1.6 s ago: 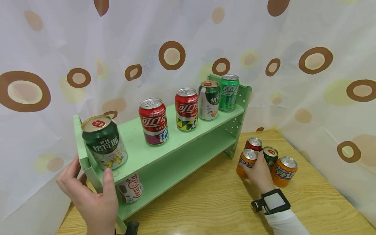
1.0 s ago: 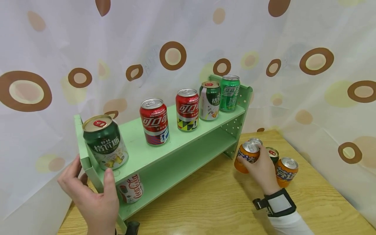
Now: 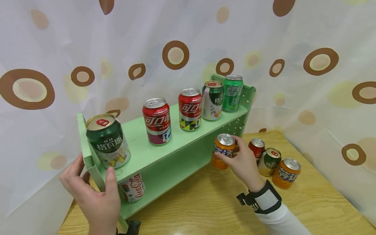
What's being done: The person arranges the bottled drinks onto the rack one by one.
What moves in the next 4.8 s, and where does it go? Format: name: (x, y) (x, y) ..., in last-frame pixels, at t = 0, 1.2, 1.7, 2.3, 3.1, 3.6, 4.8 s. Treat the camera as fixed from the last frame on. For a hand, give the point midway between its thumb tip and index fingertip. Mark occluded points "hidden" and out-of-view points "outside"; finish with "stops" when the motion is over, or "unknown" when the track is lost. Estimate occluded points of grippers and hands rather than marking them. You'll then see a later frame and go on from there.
orange Fanta can: (223, 151) (196, 154) (193, 153) (191, 152) (190, 153) (187, 154) (168, 166)
right hand: (226, 144) (199, 145) (196, 142) (197, 140) (195, 142) (193, 144) (173, 155)

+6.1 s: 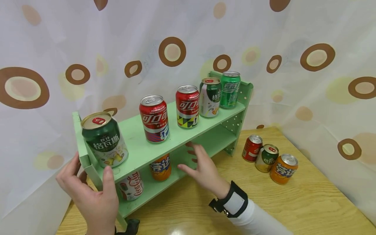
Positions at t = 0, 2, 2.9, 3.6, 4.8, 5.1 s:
orange Fanta can: (284, 169) (283, 168) (284, 169) (286, 169) (261, 148) (248, 145)
right hand: (187, 153) (286, 158) (286, 162) (289, 162) (263, 142) (250, 137)

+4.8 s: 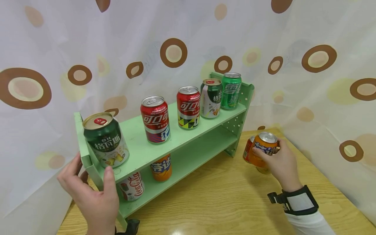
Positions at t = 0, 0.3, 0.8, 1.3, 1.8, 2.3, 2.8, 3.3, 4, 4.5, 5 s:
orange Fanta can: (262, 149) (249, 146) (231, 141) (218, 142) (210, 144) (205, 145) (203, 144) stops
right hand: (264, 143) (251, 138) (233, 135) (220, 135) (212, 136) (207, 134) (205, 132) (207, 136) stops

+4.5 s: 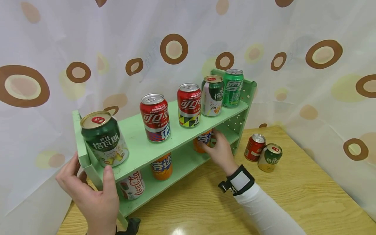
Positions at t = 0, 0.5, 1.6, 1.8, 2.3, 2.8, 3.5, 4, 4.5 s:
orange Fanta can: (203, 141) (202, 141) (192, 147) (190, 148) (187, 151) stops
right hand: (207, 135) (208, 135) (200, 141) (198, 142) (194, 144) (194, 145) (198, 145) (231, 141) (263, 142)

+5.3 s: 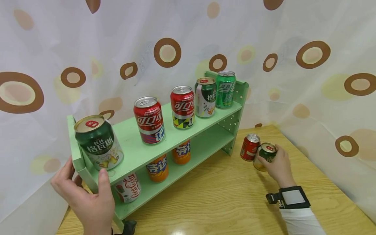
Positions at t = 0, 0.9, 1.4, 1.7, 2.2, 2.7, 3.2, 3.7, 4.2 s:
green and gold kvass can: (265, 157) (265, 156) (265, 156) (265, 157) (268, 153) (266, 149) (253, 142) (240, 138) (228, 139)
right hand: (269, 149) (268, 153) (268, 153) (268, 154) (270, 151) (268, 146) (256, 139) (242, 136) (230, 136)

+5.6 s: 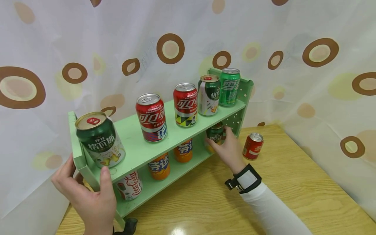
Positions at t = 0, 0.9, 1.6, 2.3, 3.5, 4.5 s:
green and gold kvass can: (215, 136) (209, 136) (206, 136) (205, 137) stops
right hand: (217, 132) (212, 129) (209, 129) (208, 128) (249, 131) (257, 140)

